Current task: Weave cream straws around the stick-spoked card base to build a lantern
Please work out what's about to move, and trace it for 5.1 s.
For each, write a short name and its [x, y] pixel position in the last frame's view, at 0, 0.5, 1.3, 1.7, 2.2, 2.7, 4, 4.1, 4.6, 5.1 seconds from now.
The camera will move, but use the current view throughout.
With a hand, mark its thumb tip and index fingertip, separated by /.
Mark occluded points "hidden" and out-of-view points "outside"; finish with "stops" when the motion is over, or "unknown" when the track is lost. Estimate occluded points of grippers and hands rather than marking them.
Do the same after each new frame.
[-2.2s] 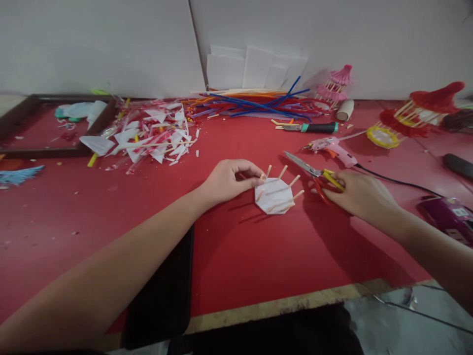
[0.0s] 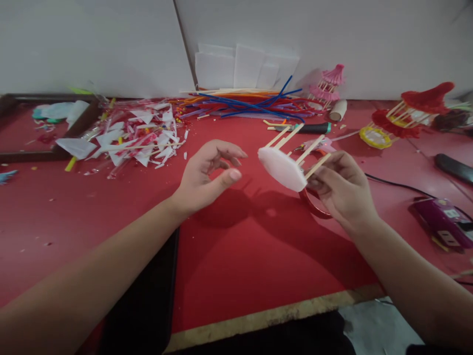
white octagonal card base with sticks: [283, 168] [269, 175] [276, 182] [275, 180] [253, 177] [248, 187] [254, 185] [255, 185] [253, 185] [250, 188]
left hand: [244, 173]/[241, 159] [295, 211]/[273, 142] [295, 213]/[285, 142] [292, 217]/[283, 142] [265, 208]/[264, 136] [257, 177]/[255, 137] [249, 200]/[261, 193] [248, 202]/[262, 197] [252, 212]/[269, 153] [247, 159]/[266, 184]
right hand: [311, 169]/[323, 169] [301, 185]/[302, 183] [297, 202]/[292, 190] [298, 200]/[295, 188] [311, 168]/[301, 172] [319, 164]/[302, 172] [316, 169]/[312, 190] [317, 169]/[312, 191] [315, 172]/[307, 182] [291, 199]/[289, 180]

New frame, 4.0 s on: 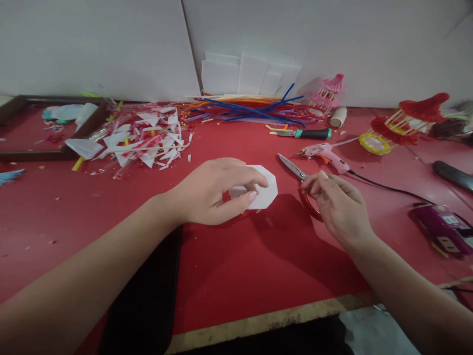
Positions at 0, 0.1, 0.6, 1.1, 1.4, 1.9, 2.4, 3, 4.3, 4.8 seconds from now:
white octagonal card base with sticks: [259, 187] [259, 187] [257, 187] [255, 190] [255, 199] [253, 197] [252, 198] [251, 214] [251, 206] [252, 207]
scissors with yellow and red handles: [304, 177] [304, 177] [304, 177] [304, 177] [304, 177] [304, 177] [311, 180] [251, 143] [191, 147] [191, 147]
pink hot glue gun: [324, 153] [324, 153] [324, 153] [324, 153] [324, 153] [324, 153] [324, 153] [324, 153] [313, 148] [321, 139]
left hand: [253, 202]/[265, 195] [252, 204]/[266, 199] [255, 214]/[273, 156] [252, 162]/[269, 187] [252, 168]/[254, 175] [245, 163]/[237, 133] [259, 223]/[235, 159] [254, 240]/[240, 178] [254, 230]/[241, 187] [253, 230]/[242, 186]
right hand: [318, 173]/[314, 194] [319, 173]/[314, 194] [317, 176]/[309, 185] [294, 201]/[292, 183] [287, 200]/[281, 189] [308, 181]/[312, 165] [319, 203]/[319, 194] [268, 166]/[261, 152] [314, 162]/[316, 158] [320, 156]/[316, 152]

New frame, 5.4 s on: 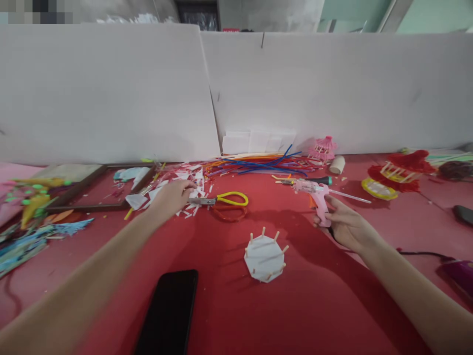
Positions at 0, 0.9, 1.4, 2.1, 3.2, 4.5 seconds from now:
pink hot glue gun: [316, 193] [319, 196] [313, 200] [309, 202] [313, 204] [318, 215]
small white foam scrap: hidden [270, 193] [279, 203] [273, 205] [270, 208] [266, 197]
left hand: [195, 189]/[199, 192] [269, 201]/[273, 195] [277, 208]/[268, 198] [274, 208]/[265, 198] [269, 206]/[261, 200] [261, 192]/[256, 189]
right hand: [325, 215]/[324, 199] [327, 212]/[325, 203] [323, 217]/[323, 207] [319, 216]/[316, 208] [320, 223]/[322, 200] [327, 223]/[320, 212]

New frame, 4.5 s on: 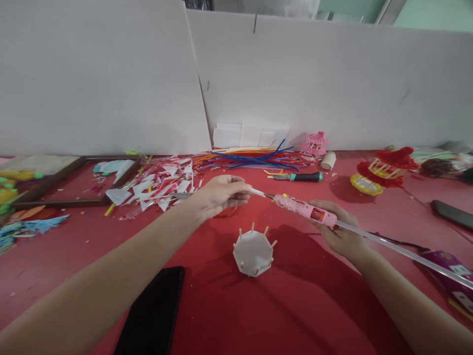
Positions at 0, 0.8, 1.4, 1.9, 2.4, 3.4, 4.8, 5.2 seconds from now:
pink hot glue gun: [307, 210] [320, 196] [315, 203] [315, 204] [311, 206] [323, 216] [312, 229] [312, 231]
small white foam scrap: [256, 192] [263, 186] [267, 201] [267, 202] [265, 202] [267, 195] [267, 202] [266, 202]
left hand: [251, 187]/[246, 184] [257, 185]/[247, 175] [255, 194]/[259, 197] [258, 196]/[259, 198] [255, 198]/[258, 201] [257, 189]/[240, 186] [260, 196]/[243, 189] [261, 195]/[244, 188]
right hand: [315, 218]/[308, 207] [319, 213]/[319, 206] [317, 216]/[317, 213] [317, 218]/[315, 215] [315, 217]/[315, 217] [316, 221]/[321, 213] [322, 224]/[320, 225] [323, 224]/[321, 230]

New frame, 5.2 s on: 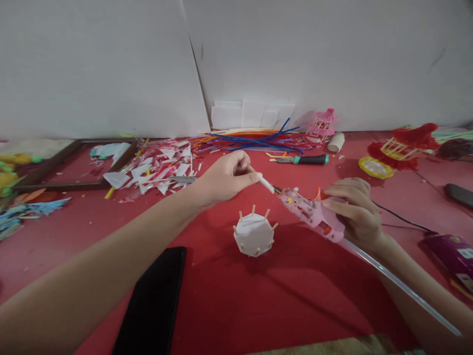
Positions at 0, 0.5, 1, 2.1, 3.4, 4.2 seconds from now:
pink hot glue gun: [314, 214] [332, 190] [327, 182] hidden [301, 173] [301, 173]
small white foam scrap: [266, 184] [231, 147] [169, 162] hidden hidden hidden
bundle of cream straws: [246, 131] [246, 131] [246, 131] [238, 128] hidden [244, 118]
left hand: [261, 178]/[243, 170] [225, 147]/[211, 144] [175, 163]/[166, 164] [229, 195]/[234, 194] stops
right hand: [325, 208]/[324, 213] [325, 198]/[325, 189] [332, 187]/[335, 198] [241, 137]/[242, 131] unknown

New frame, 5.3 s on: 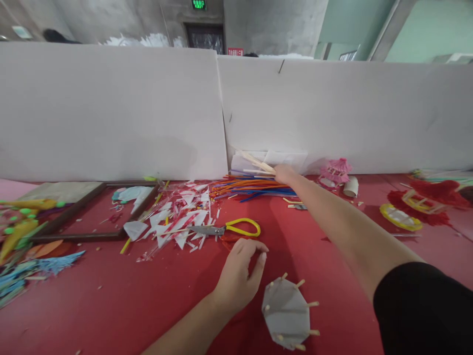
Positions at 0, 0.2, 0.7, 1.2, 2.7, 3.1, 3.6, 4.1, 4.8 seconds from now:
bundle of cream straws: [269, 170] [269, 169] [283, 139] [312, 109] [299, 140] [303, 152] [288, 187] [269, 225] [249, 223]
left hand: [261, 254]/[267, 254] [261, 254]/[267, 254] [259, 250]/[264, 250] [259, 249]/[264, 248] [246, 243]/[245, 229] [240, 223]/[245, 233] [237, 227]/[240, 252] [253, 246]/[244, 235] [230, 222]/[230, 232]
right hand: [268, 177]/[269, 172] [269, 176]/[271, 171] [276, 143]/[279, 137] [306, 110]/[306, 125] [284, 113]/[291, 131] [288, 125]/[295, 142] [279, 189]/[275, 188] [269, 229]/[265, 232] [262, 214]/[266, 209]

